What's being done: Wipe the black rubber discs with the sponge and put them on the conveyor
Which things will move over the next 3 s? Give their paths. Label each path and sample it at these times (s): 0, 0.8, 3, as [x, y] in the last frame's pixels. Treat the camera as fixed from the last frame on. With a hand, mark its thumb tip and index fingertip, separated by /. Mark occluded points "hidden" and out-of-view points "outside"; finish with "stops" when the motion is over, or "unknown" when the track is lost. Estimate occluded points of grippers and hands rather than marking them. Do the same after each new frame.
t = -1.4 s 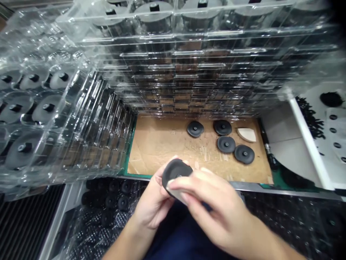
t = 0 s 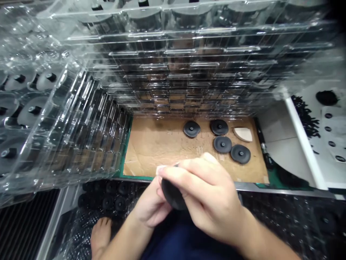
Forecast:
black rubber disc: [175, 190] [174, 176] hidden
left hand: [173, 191]/[188, 169] [182, 183]/[176, 158] unknown
right hand: [186, 186]/[166, 180] [178, 189]/[163, 184] [180, 188]/[160, 194]

